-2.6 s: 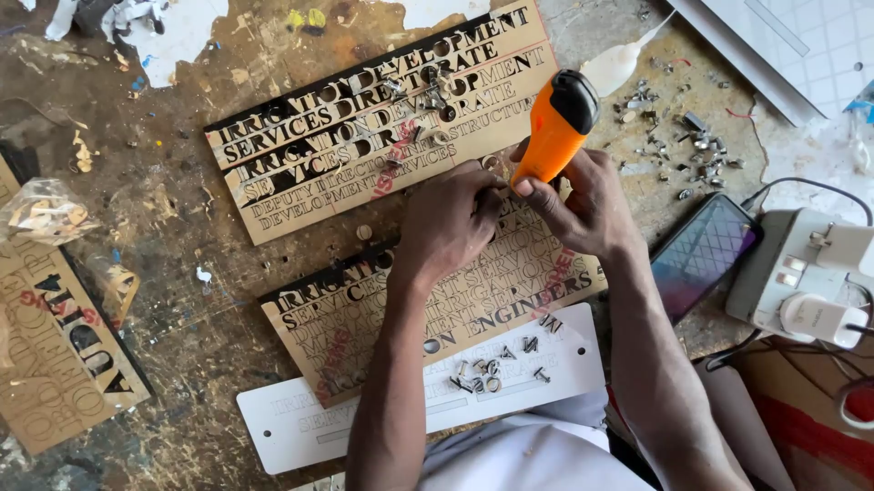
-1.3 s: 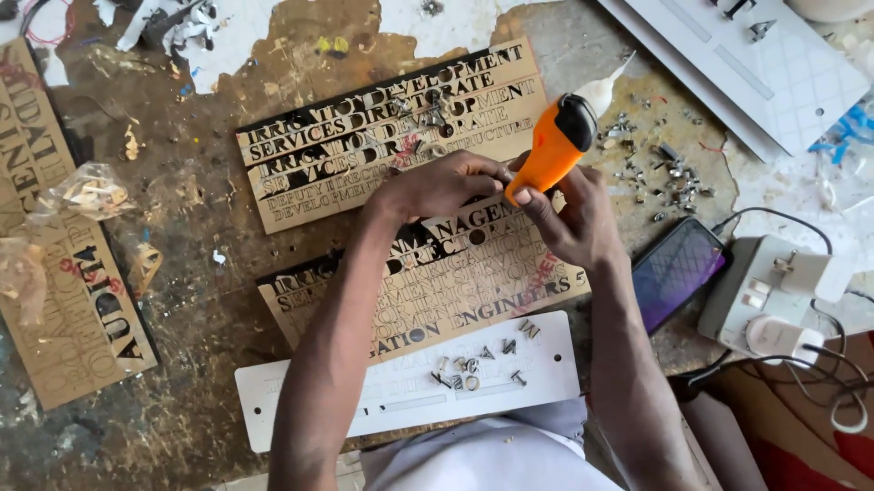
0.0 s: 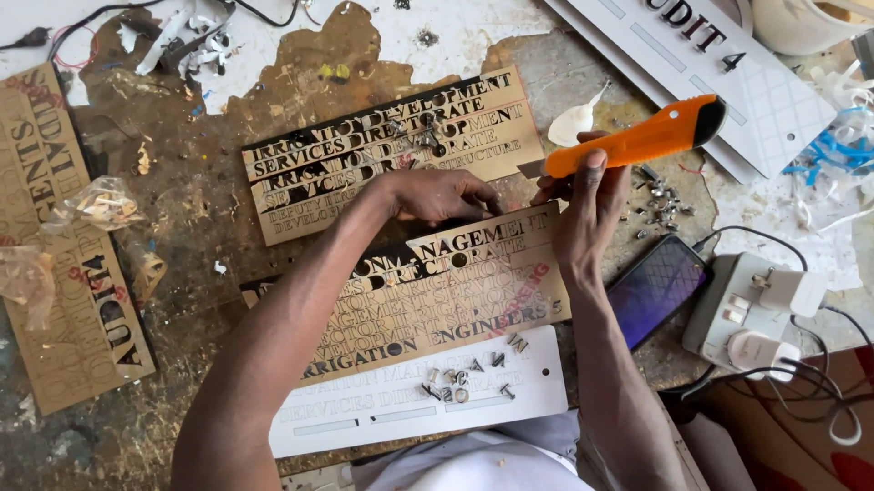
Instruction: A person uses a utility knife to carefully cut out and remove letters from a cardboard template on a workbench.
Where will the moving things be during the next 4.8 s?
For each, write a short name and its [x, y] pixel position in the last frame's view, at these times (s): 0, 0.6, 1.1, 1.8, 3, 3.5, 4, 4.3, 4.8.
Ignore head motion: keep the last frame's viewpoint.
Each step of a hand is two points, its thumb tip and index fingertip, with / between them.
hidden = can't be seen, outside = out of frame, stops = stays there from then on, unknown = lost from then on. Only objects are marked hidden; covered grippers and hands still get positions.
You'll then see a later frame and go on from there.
orange utility knife: [631, 139] [626, 140] [591, 249] [549, 292] [543, 289] [583, 245] [592, 205] [588, 207] [581, 214]
left hand: [491, 214]/[505, 217] [499, 230]/[499, 224] [497, 234]/[482, 222] [491, 236]/[481, 223] [496, 224]/[480, 227] [487, 220]/[480, 233] [489, 227]/[482, 231] [490, 227]/[483, 229] [483, 219]/[479, 233]
right hand: [607, 156]/[585, 140] [586, 156]/[579, 141] [529, 230]/[564, 204] [513, 254]/[528, 234] [507, 248]/[519, 237] [524, 225]/[532, 211] [538, 211]/[537, 203] [528, 214]/[530, 202] [524, 219]/[525, 206]

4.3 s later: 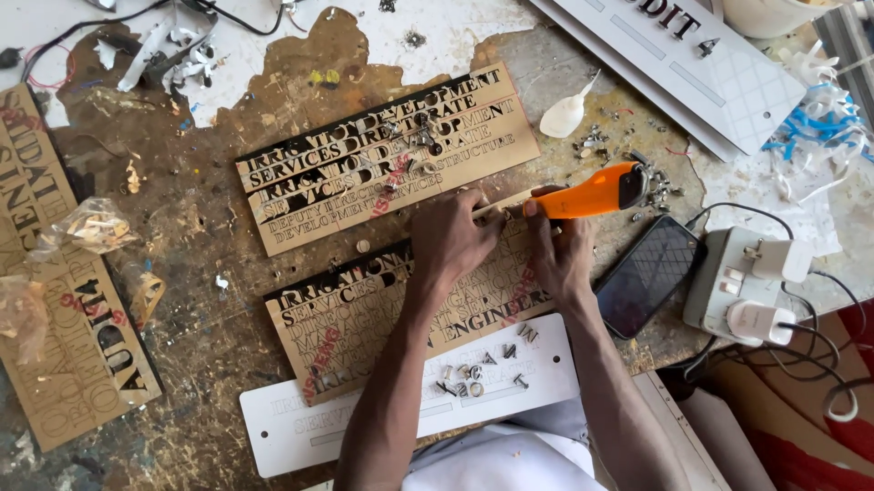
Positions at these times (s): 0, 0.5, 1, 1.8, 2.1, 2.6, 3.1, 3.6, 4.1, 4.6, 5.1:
orange utility knife: [589, 194] [582, 201] [573, 201] [583, 184] [561, 162] [558, 173] [550, 177] [608, 235] [588, 263] stops
left hand: [493, 221]/[485, 224] [485, 214]/[482, 228] [486, 215]/[490, 214] [496, 229]/[493, 219] [492, 213]/[495, 222] [488, 218]/[498, 224] [485, 220]/[497, 222] [495, 207]/[494, 217] [493, 209]/[499, 216] [507, 220]/[508, 219] [508, 218]/[512, 210]
right hand: [531, 205]/[531, 194] [527, 210]/[526, 198] [522, 215]/[522, 205] [533, 206]/[531, 200] [515, 200]/[524, 205] [512, 206]/[521, 199] [504, 210]/[515, 198] [542, 221]/[559, 200] [518, 239]/[546, 224] [530, 237]/[553, 214] [540, 244]/[549, 221]

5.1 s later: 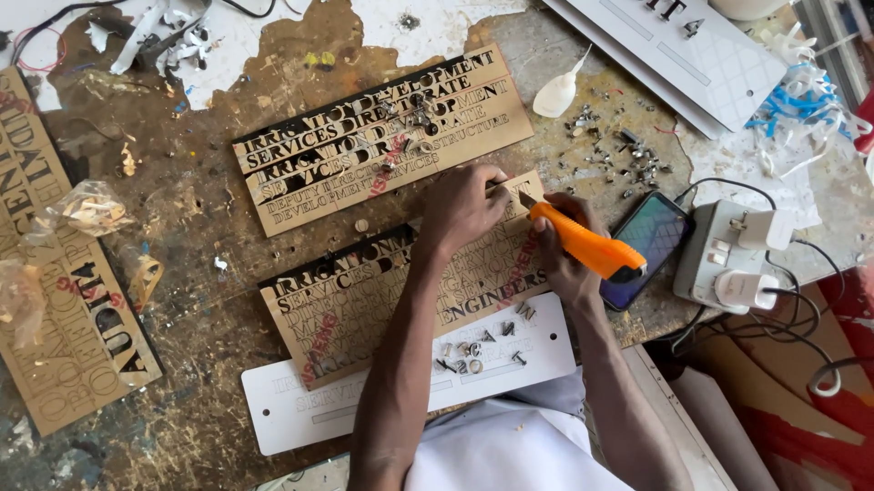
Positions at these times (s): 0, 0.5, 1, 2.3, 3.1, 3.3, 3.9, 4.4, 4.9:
orange utility knife: [582, 240] [565, 245] [562, 248] [585, 212] [567, 196] [567, 197] [564, 189] [571, 185] [575, 167]
right hand: [536, 218]/[544, 196] [529, 218]/[533, 192] [524, 218]/[527, 195] [545, 211]/[546, 194] [542, 204]/[543, 183] [538, 205]/[540, 185] [534, 201]/[537, 189] [540, 200]/[547, 181] [534, 180]/[561, 166]

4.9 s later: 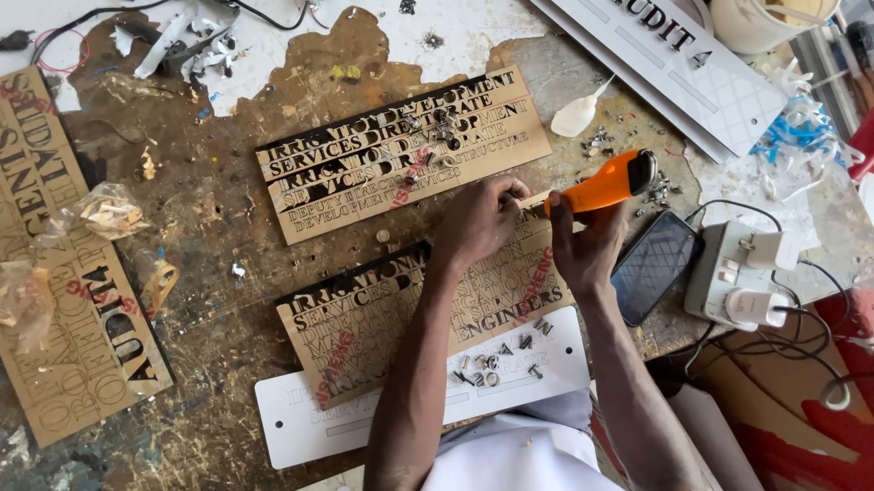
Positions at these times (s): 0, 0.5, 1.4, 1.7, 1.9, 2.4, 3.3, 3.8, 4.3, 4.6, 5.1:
orange utility knife: [601, 185] [595, 188] [582, 193] [595, 189] [609, 184] [592, 183] [582, 175] [555, 150] [552, 145] [545, 154] [561, 173]
right hand: [560, 197]/[586, 183] [556, 203]/[578, 183] [557, 213]/[569, 186] [566, 208]/[579, 180] [575, 206]/[595, 178] [566, 204]/[581, 178] [553, 202]/[569, 168] [519, 191]/[550, 173] [518, 189]/[553, 172] [521, 195]/[548, 182] [535, 200]/[552, 183]

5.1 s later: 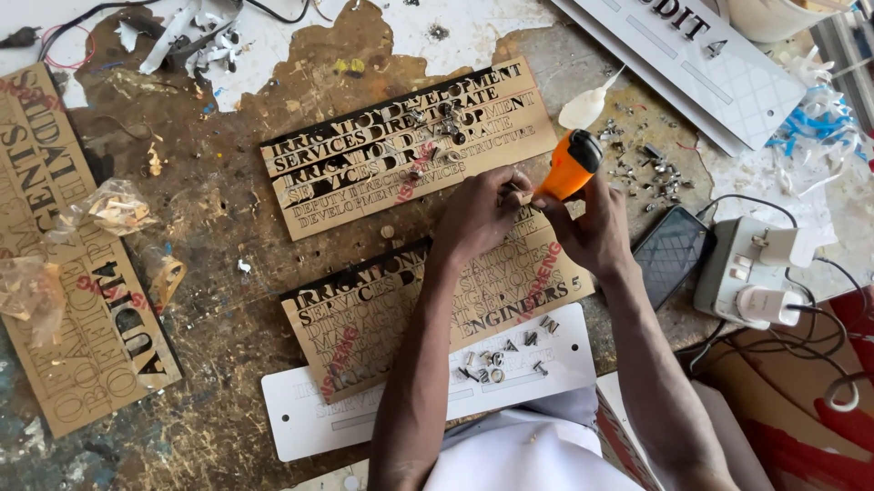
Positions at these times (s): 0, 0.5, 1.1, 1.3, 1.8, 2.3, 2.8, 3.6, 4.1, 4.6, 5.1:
orange utility knife: [568, 168] [580, 181] [575, 182] [575, 184] [644, 190] [658, 195] [659, 195] [662, 198] [665, 201] stops
left hand: [520, 200]/[532, 193] [522, 203]/[535, 197] [521, 200]/[534, 195] [524, 202]/[535, 195] [534, 194]/[543, 191] [551, 193]/[559, 203] [550, 198]/[560, 202] [541, 203]/[556, 203] stops
right hand: [541, 196]/[559, 178] [550, 210]/[569, 180] [551, 208]/[566, 189] [552, 212]/[568, 190] [625, 196]/[617, 181] [652, 204]/[643, 185] [651, 205]/[643, 187] [653, 208]/[644, 190] [658, 211]/[654, 189] stops

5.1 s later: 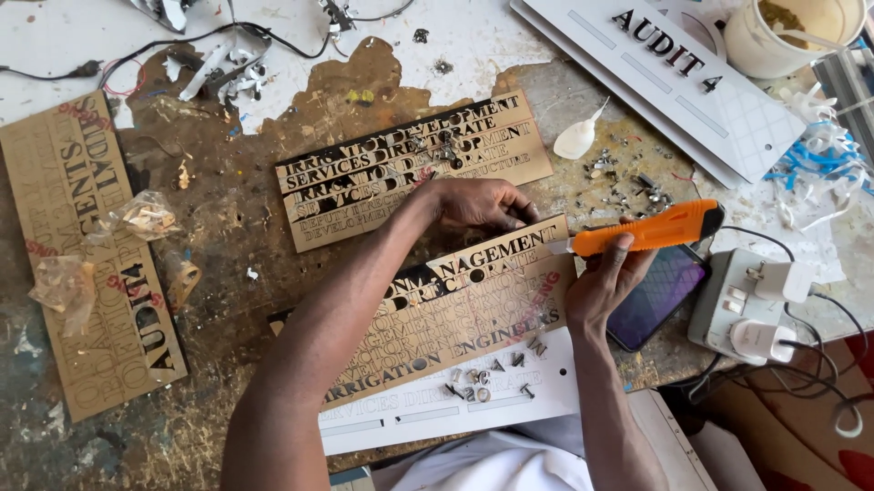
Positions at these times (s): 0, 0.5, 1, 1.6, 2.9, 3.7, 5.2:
orange utility knife: [645, 229] [645, 231] [646, 232] [641, 230] [608, 285] [582, 287] [574, 289]
left hand: [525, 226]/[541, 225] [529, 224]/[547, 223] [533, 222]/[546, 226] [504, 210]/[509, 220] [531, 230]/[523, 237] [527, 229]/[519, 240] [528, 230]/[515, 241]
right hand: [635, 239]/[636, 219] [635, 242]/[637, 219] [629, 242]/[635, 221] [631, 236]/[632, 216] [569, 260]/[603, 236] [542, 257]/[562, 244] [542, 256]/[555, 248]

